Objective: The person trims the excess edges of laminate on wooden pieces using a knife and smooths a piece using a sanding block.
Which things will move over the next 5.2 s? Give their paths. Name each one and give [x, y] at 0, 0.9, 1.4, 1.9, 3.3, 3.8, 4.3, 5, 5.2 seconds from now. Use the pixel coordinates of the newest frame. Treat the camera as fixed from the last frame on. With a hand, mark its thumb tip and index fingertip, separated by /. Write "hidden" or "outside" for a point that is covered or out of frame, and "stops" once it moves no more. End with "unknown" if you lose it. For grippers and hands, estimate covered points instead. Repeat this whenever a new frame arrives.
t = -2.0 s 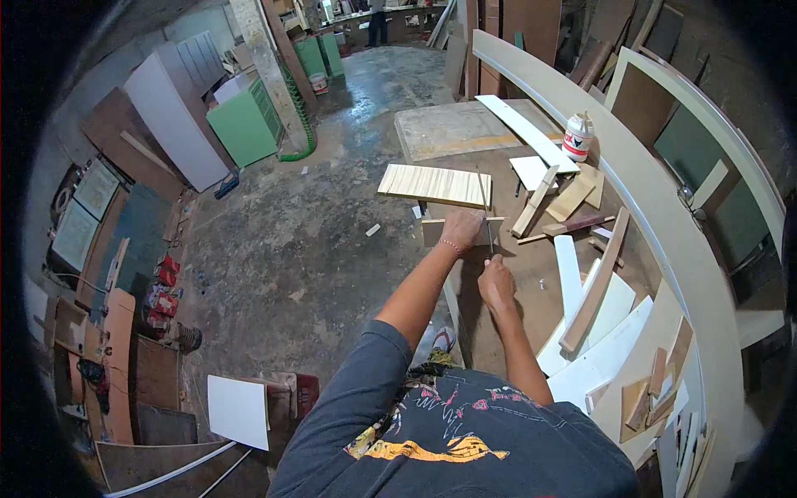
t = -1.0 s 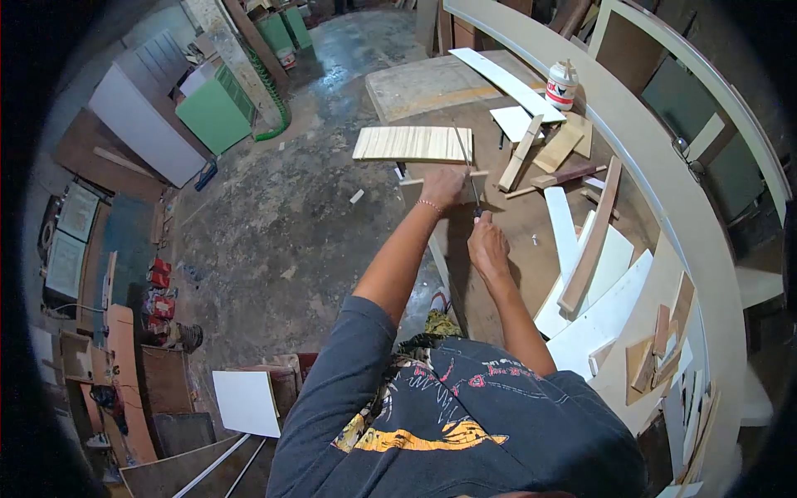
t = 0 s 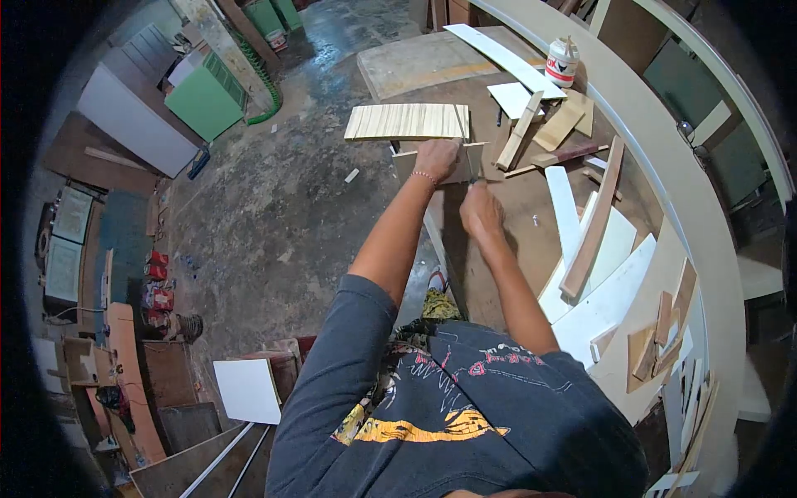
hand saw with black handle: [470, 162] [469, 155] [466, 149] [471, 163] [465, 147] [464, 144] [465, 152] [463, 150] [462, 142]
right hand: [473, 193]/[478, 197] [473, 175]/[477, 178] [471, 177]/[475, 177] [480, 203]/[486, 204] [474, 176]/[477, 177] [470, 168]/[475, 169] [477, 183]/[482, 187] [471, 182]/[478, 186] [470, 172]/[478, 176]

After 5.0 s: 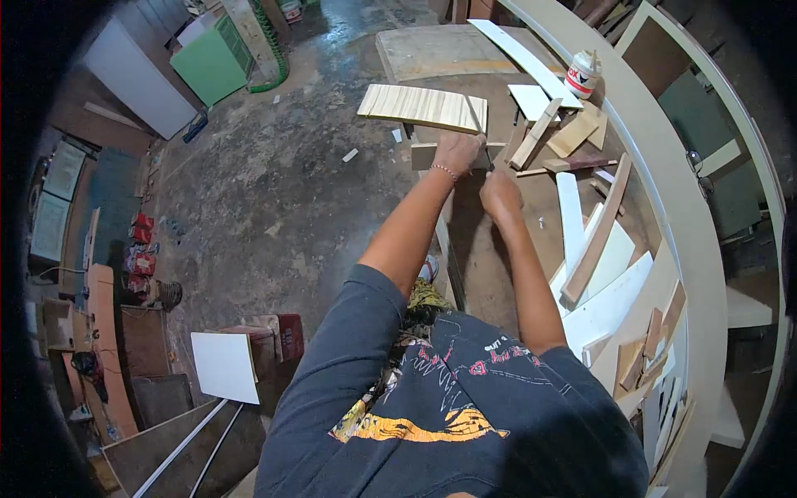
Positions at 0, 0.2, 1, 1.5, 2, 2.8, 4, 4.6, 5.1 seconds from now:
right hand: [487, 176]/[492, 181] [487, 166]/[493, 171] [492, 193]/[497, 199] [502, 183]/[504, 193] [488, 168]/[490, 173] [493, 197]/[496, 204] [490, 187]/[493, 194] stops

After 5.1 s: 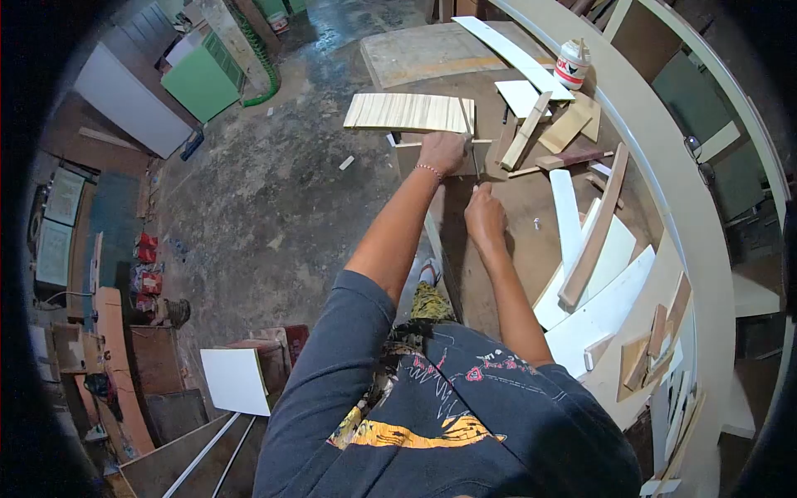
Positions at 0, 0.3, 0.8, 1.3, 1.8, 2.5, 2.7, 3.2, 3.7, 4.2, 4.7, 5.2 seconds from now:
hand saw with black handle: [473, 154] [467, 126] [474, 162] [474, 148] [472, 141] [472, 141] [474, 156] [472, 148] [470, 140] [473, 146] [473, 142] [475, 161]
right hand: [478, 189]/[483, 198] [474, 159]/[478, 161] [476, 197]/[481, 201] [475, 176]/[477, 181] [477, 179]/[480, 183] [477, 168]/[480, 169] [475, 188]/[480, 191] [478, 175]/[484, 179] [478, 177]/[481, 178] [478, 175]/[482, 179] [477, 167]/[480, 168] [481, 198]/[487, 202]

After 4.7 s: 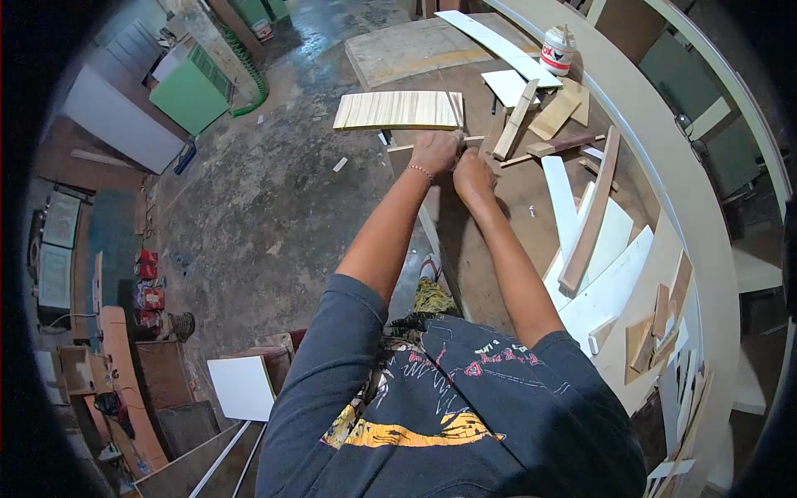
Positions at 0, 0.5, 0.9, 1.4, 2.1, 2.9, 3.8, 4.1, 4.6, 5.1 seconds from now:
small grey laminated wooden board: [435, 158] [434, 153] [436, 158] [437, 162] [436, 158] [435, 157] [435, 156] [432, 162] [440, 154] [433, 135]
hand saw with black handle: [462, 134] [466, 153] [461, 131] [463, 135] [460, 129] [463, 144] [469, 162] [466, 169] [472, 168] [470, 176]
left hand: [457, 149]/[454, 143] [455, 147]/[453, 135] [454, 155]/[454, 146] [455, 152]/[453, 146] [454, 151]/[454, 142] [452, 147]/[452, 142] [451, 145]/[441, 128] [444, 152]/[431, 129] [442, 153]/[386, 126] [440, 150]/[375, 145]
right hand: [469, 158]/[471, 159] [474, 189]/[480, 192] [470, 174]/[474, 174] [470, 168]/[473, 166] [471, 169]/[473, 168] [469, 175]/[472, 180] [478, 201]/[483, 209] [476, 204]/[481, 214] [479, 201]/[480, 217] [475, 200]/[465, 213]

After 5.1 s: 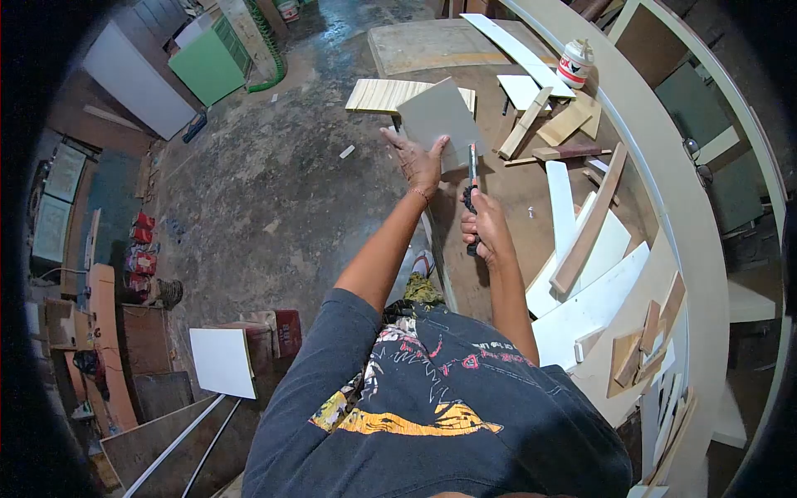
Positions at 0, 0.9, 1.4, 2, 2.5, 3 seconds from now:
small grey laminated wooden board: [442, 123] [438, 118] [420, 140] [429, 154] stops
hand saw with black handle: [473, 164] [462, 162] [452, 153] [460, 162] [452, 140] [449, 127]
left hand: [447, 138]/[384, 126] [434, 155]/[419, 151] [428, 139]/[422, 105] [436, 147]/[433, 145] stops
right hand: [475, 189]/[464, 200] [460, 182]/[448, 192] [452, 196]/[456, 201] [472, 203]/[477, 208] [462, 170]/[465, 179] [456, 156]/[459, 163]

